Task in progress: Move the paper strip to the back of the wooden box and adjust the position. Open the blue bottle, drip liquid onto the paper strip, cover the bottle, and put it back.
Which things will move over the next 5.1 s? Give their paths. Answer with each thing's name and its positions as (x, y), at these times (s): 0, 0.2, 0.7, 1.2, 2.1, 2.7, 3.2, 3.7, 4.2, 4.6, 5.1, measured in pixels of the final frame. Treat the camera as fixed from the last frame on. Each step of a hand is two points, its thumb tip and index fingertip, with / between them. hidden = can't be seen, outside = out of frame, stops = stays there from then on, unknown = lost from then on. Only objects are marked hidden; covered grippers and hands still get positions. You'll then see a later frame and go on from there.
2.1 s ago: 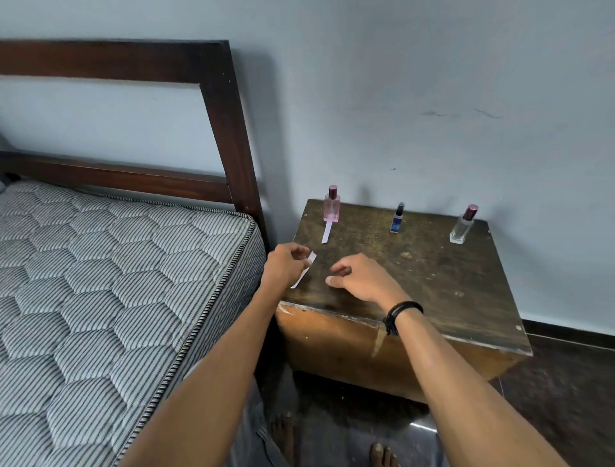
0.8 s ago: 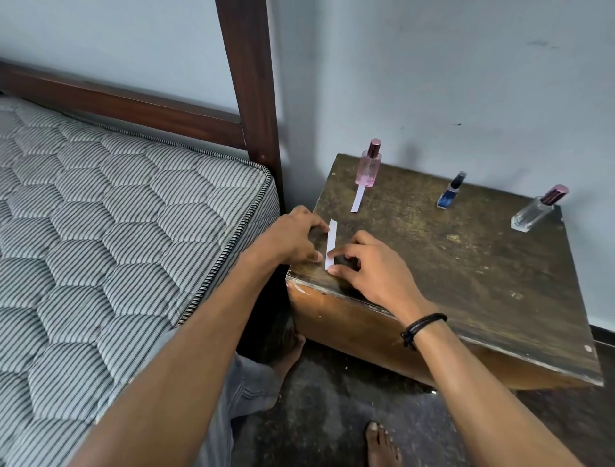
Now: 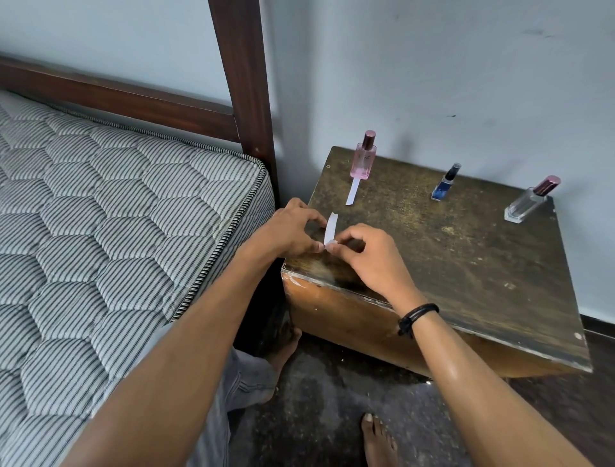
white paper strip: (331, 230) (333, 228) (345, 226) (361, 216) (402, 208) (392, 246) (390, 252) stops
small blue bottle: (444, 185) (444, 185) (444, 185) (444, 185) (444, 185) (444, 185) (444, 185) (446, 183) (447, 187) (426, 209) (421, 217)
small clear bottle cap: (454, 169) (454, 169) (454, 169) (454, 169) (454, 169) (454, 169) (454, 169) (453, 169) (455, 172) (445, 191) (442, 200)
left hand: (325, 246)/(326, 221) (328, 237)/(327, 222) (329, 239)/(328, 224) (324, 237)/(340, 221) (328, 236)/(341, 222) (367, 234)/(372, 220) (372, 244)/(379, 230) (375, 243)/(381, 232) (376, 241)/(380, 230) (382, 219)/(389, 206) (402, 231)/(401, 225)
right hand: (328, 244)/(332, 247) (338, 232)/(334, 236) (356, 224)/(350, 224) (379, 210)/(376, 208) (407, 202)/(404, 204) (379, 263)/(382, 263) (437, 225)/(434, 217) (433, 186)/(447, 183) (440, 190)/(444, 189) (423, 218)/(424, 207) (418, 231)/(414, 216)

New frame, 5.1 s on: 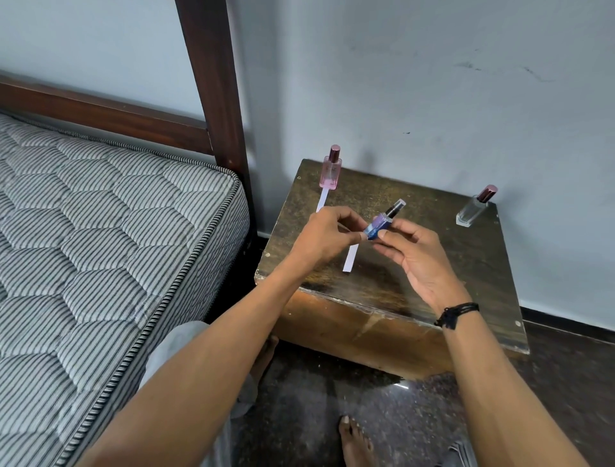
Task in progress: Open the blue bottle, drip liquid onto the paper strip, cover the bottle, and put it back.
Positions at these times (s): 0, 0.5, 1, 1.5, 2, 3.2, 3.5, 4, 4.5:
small blue bottle: (381, 222) (388, 228) (382, 229) (375, 241) (374, 252) (390, 239) (385, 241) (383, 242) (386, 250)
small clear bottle cap: (397, 207) (404, 214) (391, 209) (370, 216) (362, 231) hidden hidden hidden hidden
left hand: (365, 236)/(364, 230) (370, 246)/(369, 233) (369, 244)/(366, 239) (366, 214)/(368, 208) (364, 225)/(363, 224) (332, 198)/(332, 200) (339, 211)/(345, 209) (330, 217)/(341, 233) (348, 257)/(352, 229)
right hand: (378, 235)/(375, 221) (382, 237)/(380, 218) (383, 235)/(376, 214) (377, 240)/(366, 225) (369, 238)/(358, 237) (386, 232)/(377, 225) (383, 234)/(371, 228) (378, 232)/(373, 210) (380, 235)/(369, 225)

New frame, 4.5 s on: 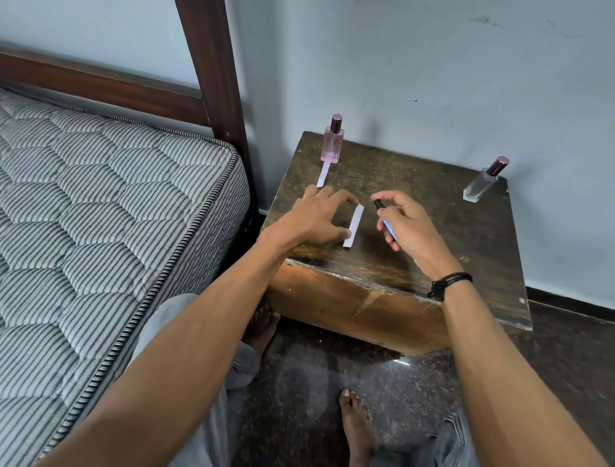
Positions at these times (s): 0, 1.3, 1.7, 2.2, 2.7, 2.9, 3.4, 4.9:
small blue bottle: (387, 223) (367, 230) (365, 232) (365, 232) (364, 233) (363, 232) (371, 225) (366, 227)
right hand: (382, 209)/(371, 199) (360, 229)/(354, 218) (357, 230)/(354, 223) (356, 229)/(356, 223) (353, 230)/(356, 224) (351, 231)/(356, 224) (362, 224)/(354, 214) (359, 224)/(354, 218)

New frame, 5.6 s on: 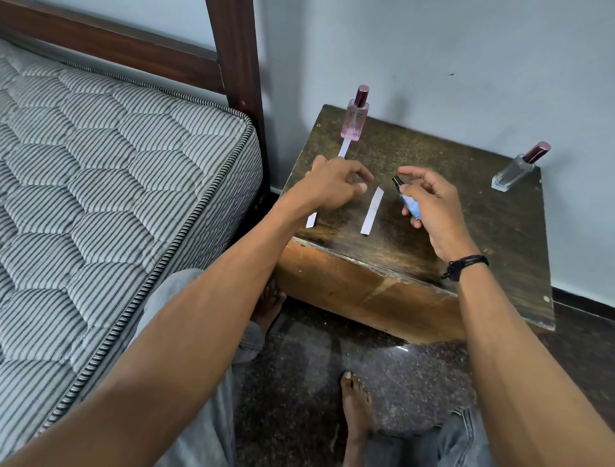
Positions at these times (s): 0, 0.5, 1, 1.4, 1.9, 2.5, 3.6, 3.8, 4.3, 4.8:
small blue bottle: (408, 200) (403, 193) (394, 200) (392, 200) (390, 200) (385, 191) (384, 199) (386, 193) (445, 197) (470, 205)
small clear bottle cap: hidden hidden (378, 178) (377, 181) (382, 182) (390, 163) (388, 176) (393, 170) (458, 179) (492, 191)
left hand: (364, 183)/(374, 178) (356, 179)/(368, 165) (381, 173)/(375, 167) (382, 174)/(376, 167) (390, 175)/(380, 170) (389, 165)/(391, 148) (388, 172)/(397, 162) (392, 168)/(404, 152) (383, 179)/(392, 173) (380, 193)/(387, 191)
right hand: (404, 187)/(399, 170) (396, 198)/(399, 178) (386, 202)/(383, 182) (384, 203)/(381, 182) (385, 200)/(384, 183) (389, 189)/(389, 171) (385, 200)/(411, 188) (388, 194)/(413, 183) (437, 207)/(445, 175) (467, 203)/(476, 197)

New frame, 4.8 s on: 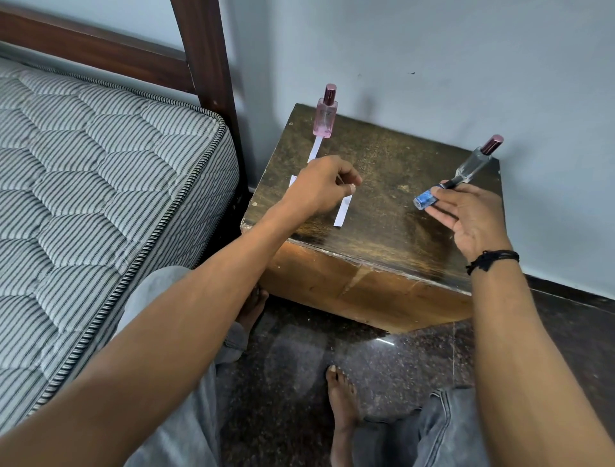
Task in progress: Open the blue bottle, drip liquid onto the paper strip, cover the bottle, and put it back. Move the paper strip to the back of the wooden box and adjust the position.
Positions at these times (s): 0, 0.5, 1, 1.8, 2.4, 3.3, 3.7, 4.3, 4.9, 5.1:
white paper strip: (343, 209) (343, 209) (343, 209) (343, 209) (347, 205) (376, 162) (390, 160) (388, 161) stops
small clear bottle cap: (454, 181) (458, 187) (442, 183) stops
left hand: (351, 186)/(357, 184) (341, 209)/(351, 194) (340, 211)/(352, 194) (340, 213)/(340, 198) (344, 215)/(340, 203) (368, 200)/(367, 183) (383, 203)/(384, 179) (390, 208)/(384, 182) stops
right hand: (431, 194)/(440, 188) (433, 191)/(440, 190) (419, 204)/(428, 185) (365, 184)/(359, 178) (359, 184)/(354, 182) (398, 146)/(386, 139) (406, 154)/(405, 147) (397, 154)/(397, 149) (400, 149)/(397, 148) (410, 142)/(403, 143)

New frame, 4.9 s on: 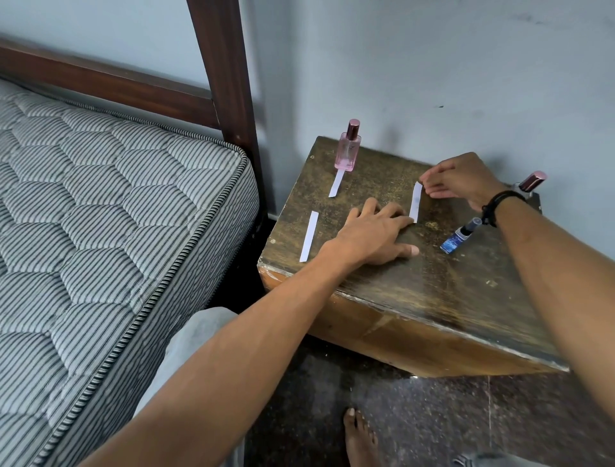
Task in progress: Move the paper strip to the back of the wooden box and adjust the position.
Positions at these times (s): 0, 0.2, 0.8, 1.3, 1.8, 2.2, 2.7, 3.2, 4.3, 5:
small blue bottle: (458, 237) (458, 237) (458, 237) (458, 237) (460, 238) (458, 213) (432, 170) (427, 172) stops
small clear bottle cap: (474, 223) (474, 223) (474, 223) (474, 223) (472, 225) (475, 199) (442, 155) stops
left hand: (418, 247)/(410, 216) (418, 245)/(410, 214) (345, 197)/(353, 189) (345, 211)/(350, 205) (394, 253)/(399, 223) (399, 258)/(402, 225) (415, 255)/(409, 213) (421, 252)/(408, 218) (420, 251)/(407, 216) (356, 213)/(361, 206)
right hand: (427, 182)/(424, 182) (439, 176)/(431, 177) (388, 218)/(380, 222) (399, 255)/(394, 256) (440, 241)/(462, 231) (447, 220)/(451, 212) (422, 182)/(424, 177) (420, 183)/(423, 180) (420, 194)/(423, 179) (454, 240)/(434, 223)

